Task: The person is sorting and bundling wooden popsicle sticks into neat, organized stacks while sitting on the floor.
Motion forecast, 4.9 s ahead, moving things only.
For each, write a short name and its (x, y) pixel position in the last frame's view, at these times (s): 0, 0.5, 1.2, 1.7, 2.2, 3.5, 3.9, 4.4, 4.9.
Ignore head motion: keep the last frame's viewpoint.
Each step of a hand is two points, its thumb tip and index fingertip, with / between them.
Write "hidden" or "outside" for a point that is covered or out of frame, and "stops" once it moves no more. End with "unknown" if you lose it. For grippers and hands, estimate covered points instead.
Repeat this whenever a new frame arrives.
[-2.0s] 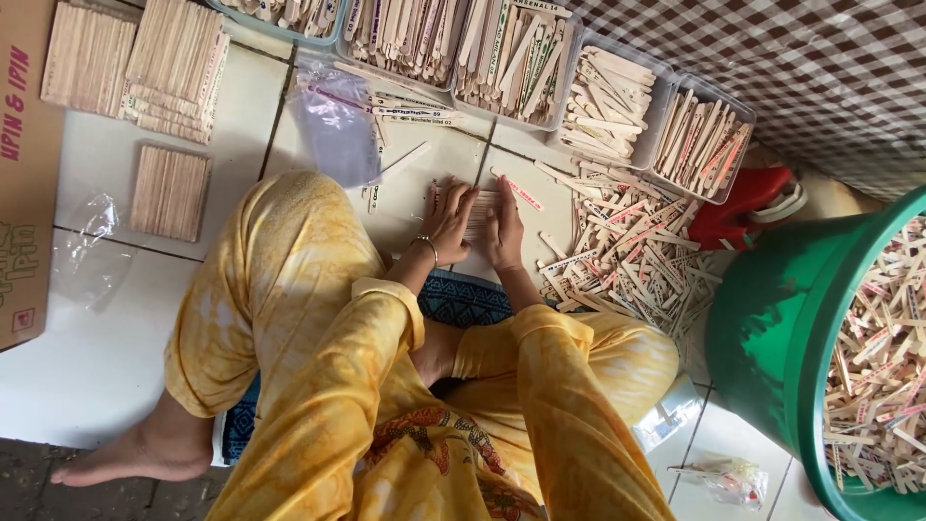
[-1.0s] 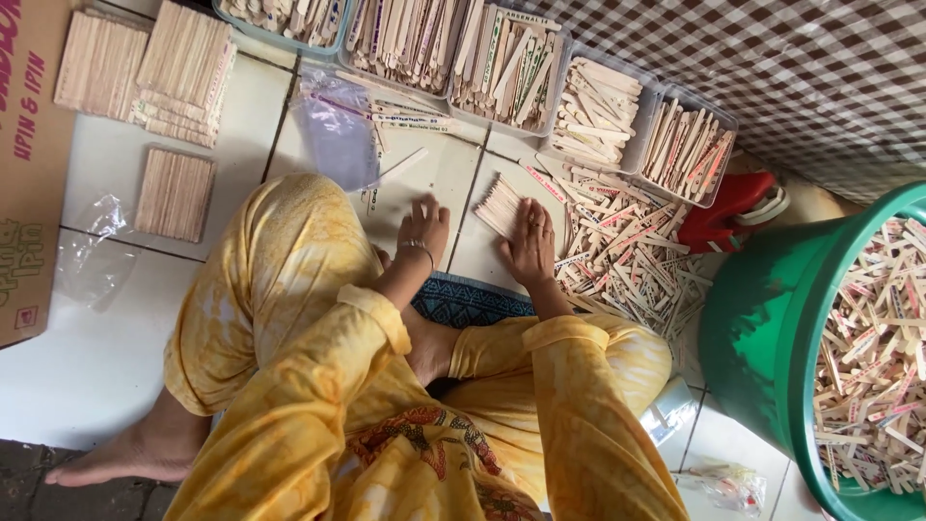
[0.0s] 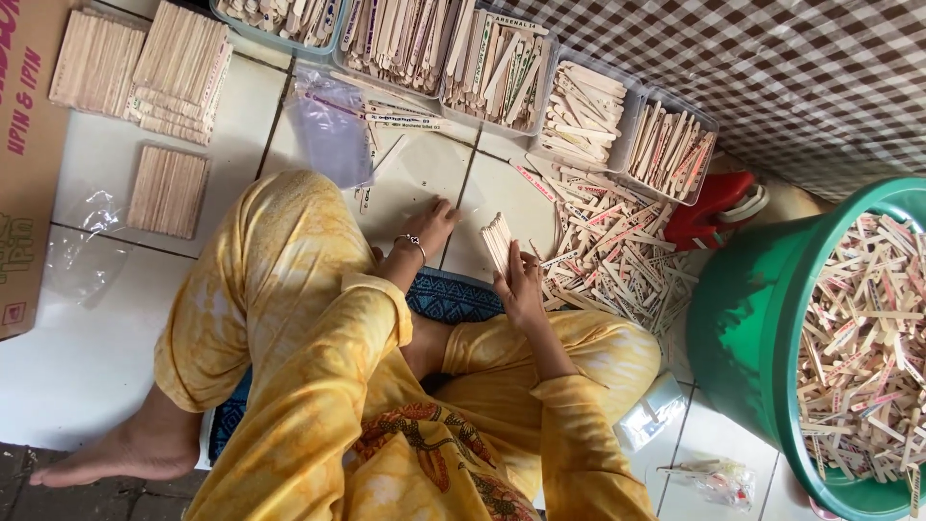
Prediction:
bundle of wooden popsicle sticks: (499, 245) (487, 248) (472, 255) (471, 256) (481, 248) (473, 240) (470, 237) (447, 229) (461, 211)
small clear plastic bag: (428, 171) (432, 172) (439, 189) (444, 197) (463, 213) (453, 228) (443, 225) (448, 230) (462, 214)
left hand: (444, 225)/(452, 220) (439, 217)/(439, 214) (454, 225)/(450, 227) (449, 231)/(457, 225) (455, 231)/(455, 233) (443, 257)/(463, 220) (465, 256)/(476, 225) (480, 236)/(491, 216) (475, 237)/(480, 204)
right hand: (493, 274)/(514, 240) (484, 278)/(504, 238) (476, 285)/(489, 242) (474, 284)/(485, 242) (482, 277)/(500, 239) (472, 268)/(484, 219) (481, 249)/(498, 222) (486, 232)/(487, 232) (502, 220)/(510, 215)

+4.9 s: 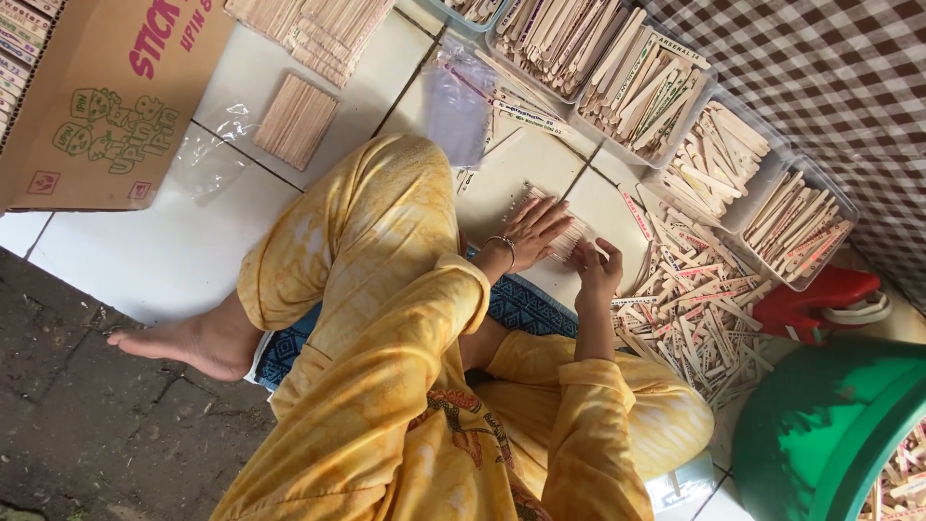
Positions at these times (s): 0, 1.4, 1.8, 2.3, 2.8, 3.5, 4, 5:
bundle of wooden popsicle sticks: (551, 221) (538, 213) (536, 213) (533, 215) (531, 203) stops
small clear plastic bag: (557, 226) (541, 216) (538, 216) (537, 219) (537, 205) stops
popsicle stick with dark lettering: hidden (519, 115) (526, 130) (538, 155) (589, 245) (567, 242) (549, 229) (536, 218)
left hand: (555, 251)/(573, 220) (553, 244)/(565, 232) (555, 255)/(566, 232) (544, 253)/(571, 221) (541, 236)/(558, 190) (543, 237)/(559, 192) (544, 224)/(559, 192) (545, 214)/(558, 184)
right hand: (591, 244)/(599, 241) (540, 138)/(531, 123) (532, 153)/(539, 142) (549, 170)/(555, 160) (606, 254)/(609, 248) (582, 255)/(583, 244) (572, 244)/(581, 230) (570, 227)/(590, 208)

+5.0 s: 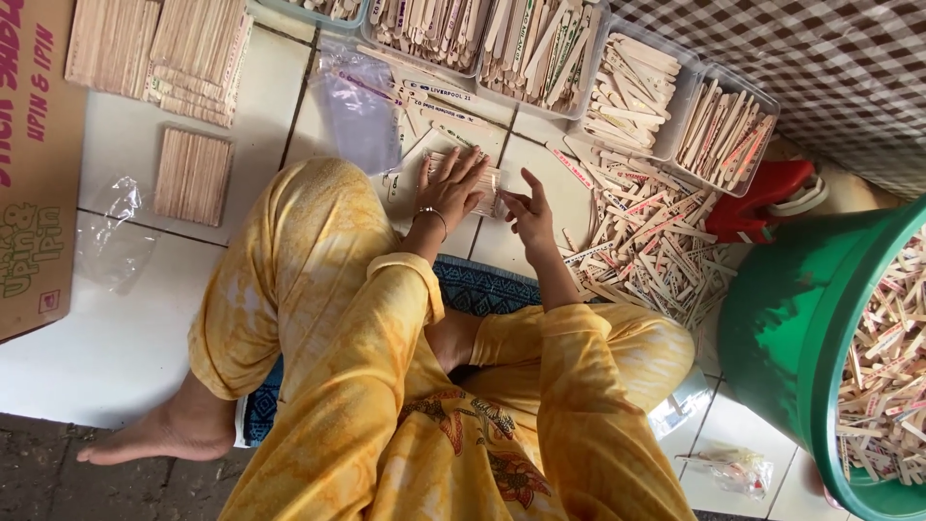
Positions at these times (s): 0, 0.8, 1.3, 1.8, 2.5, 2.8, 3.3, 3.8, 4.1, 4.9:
bundle of wooden popsicle sticks: (463, 181) (461, 183) (463, 184) (457, 186) (465, 187) (463, 189) (468, 196) (476, 206) stops
small clear plastic bag: (470, 184) (468, 184) (470, 187) (461, 189) (470, 190) (468, 192) (475, 197) (484, 210) (485, 210) (477, 207)
popsicle stick with dark lettering: hidden hidden hidden (441, 104) (466, 116) (467, 121) (543, 199) (511, 203) (511, 202) (524, 205)
left hand: (483, 193)/(487, 158) (479, 191)/(489, 161) (480, 191)/(488, 165) (482, 196)/(488, 170) (481, 197)/(491, 168) (481, 196)/(491, 168) (484, 200)/(491, 171) (490, 213)/(499, 179) (490, 214)/(499, 178) (486, 215)/(501, 188)
right hand: (511, 198)/(526, 172) (515, 210)/(514, 194) (512, 200)/(515, 187) (464, 120)/(455, 110) (479, 136)/(475, 124) (481, 138)/(480, 126) (550, 211)/(547, 198) (531, 214)/(530, 212) (529, 211)/(531, 210) (541, 218)/(543, 208)

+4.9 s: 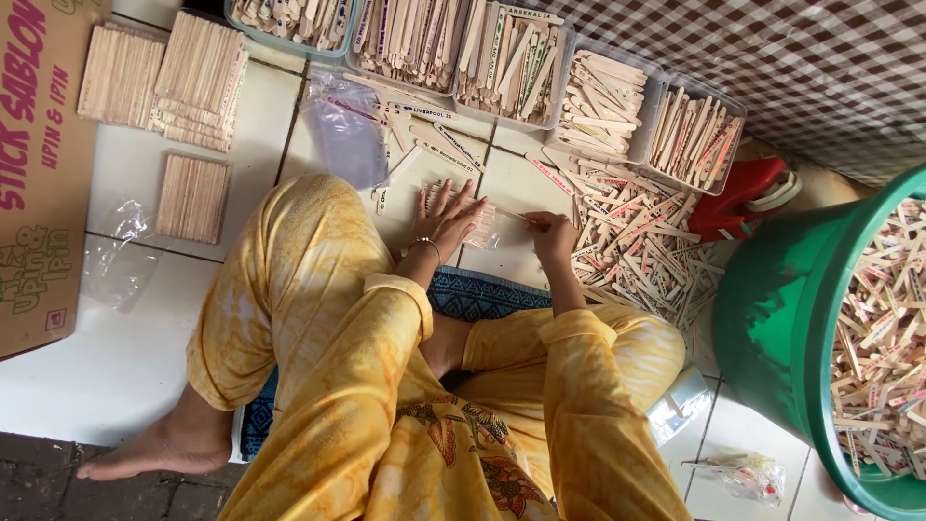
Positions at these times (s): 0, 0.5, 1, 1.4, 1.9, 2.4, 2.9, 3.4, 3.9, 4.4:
bundle of wooden popsicle sticks: (457, 214) (458, 217) (456, 219) (459, 221) (459, 218) (457, 221) (486, 232) (484, 275) (464, 247) (451, 206)
small clear plastic bag: (463, 217) (464, 220) (463, 222) (465, 223) (463, 221) (463, 223) (491, 232) (486, 275) (466, 249) (457, 208)
popsicle stick with dark lettering: (509, 214) (568, 213) (516, 233) (498, 217) (517, 218) (487, 208) (507, 233) (505, 278) (563, 245) hidden
left hand: (472, 224)/(485, 198) (469, 225)/(472, 196) (471, 225)/(474, 196) (473, 228)/(476, 199) (472, 229)/(486, 207) (471, 234)/(489, 209) (501, 243)/(493, 217) (490, 281)/(486, 272) (484, 286)/(483, 281) (472, 241)/(478, 229)
right hand: (526, 226)/(528, 216) (580, 219)/(585, 221) (517, 240)/(507, 225) (511, 230)/(506, 223) (532, 227)/(535, 220) (498, 215)/(506, 197) (507, 246)/(513, 239) (500, 280)/(505, 272) (550, 262)/(563, 245) (568, 226)/(573, 224)

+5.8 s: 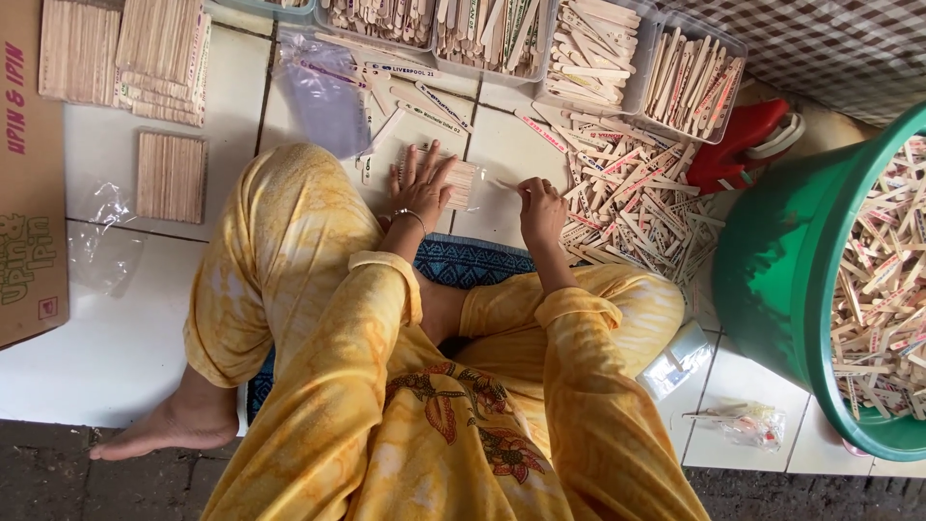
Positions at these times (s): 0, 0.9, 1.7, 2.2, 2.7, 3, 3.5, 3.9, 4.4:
bundle of wooden popsicle sticks: (437, 181) (440, 183) (440, 181) (438, 185) (439, 184) (437, 184) (474, 225) (460, 259) (448, 259)
small clear plastic bag: (444, 182) (446, 185) (446, 184) (444, 186) (445, 186) (443, 185) (477, 225) (463, 260) (450, 258)
thin wooden popsicle stick: (511, 187) (480, 203) (473, 208) (498, 213) (478, 209) (449, 204) hidden hidden hidden
left hand: (450, 189)/(453, 158) (457, 196)/(457, 160) (455, 203)/(460, 164) (451, 194)/(460, 164) (455, 195)/(461, 163) (458, 212)/(458, 160) (479, 216)/(475, 208) (463, 266)/(466, 253) (442, 258)/(441, 251)
right hand: (519, 190)/(521, 190) (482, 205)/(483, 201) (479, 212)/(480, 212) (514, 219)/(517, 214) (501, 216)/(507, 202) (471, 202)/(481, 185) (497, 225)/(492, 221) (468, 268)/(468, 258) (452, 265)/(457, 258)

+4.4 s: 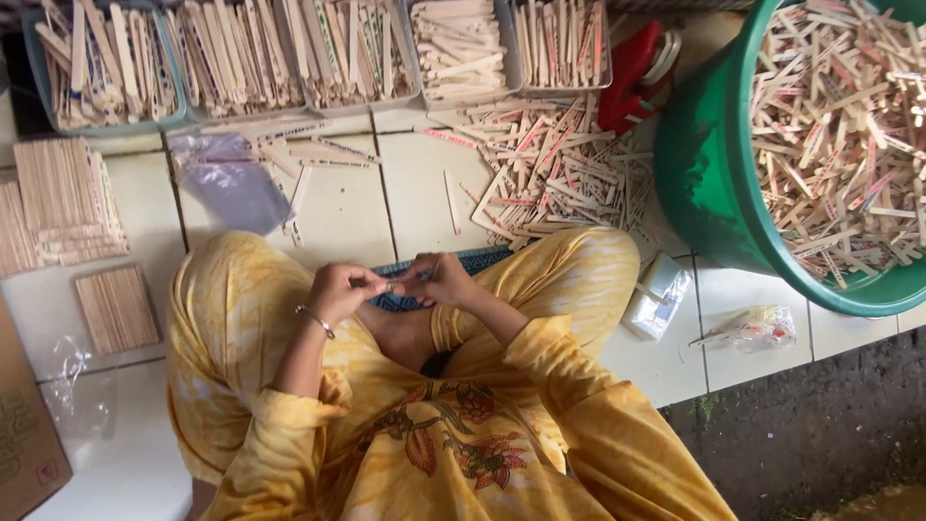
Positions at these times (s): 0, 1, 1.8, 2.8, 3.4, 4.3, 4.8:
bundle of wooden popsicle sticks: (391, 287) (403, 209) (409, 194) (407, 192) (420, 187) (486, 159) (572, 164)
small clear plastic bag: (392, 285) (402, 206) (408, 193) (406, 190) (420, 187) (486, 159) (572, 164)
left hand: (386, 288)/(384, 282) (388, 200)/(371, 186) (384, 197)/(390, 194) (391, 188)/(393, 188) (416, 189)/(409, 188) (478, 163)/(467, 170) (556, 168)/(552, 166)
right hand: (393, 291)/(398, 283) (419, 203)/(435, 186) (425, 195)/(435, 185) (435, 188)/(429, 196) (638, 99)/(650, 91) (643, 114)/(637, 120) (616, 151)/(606, 162)

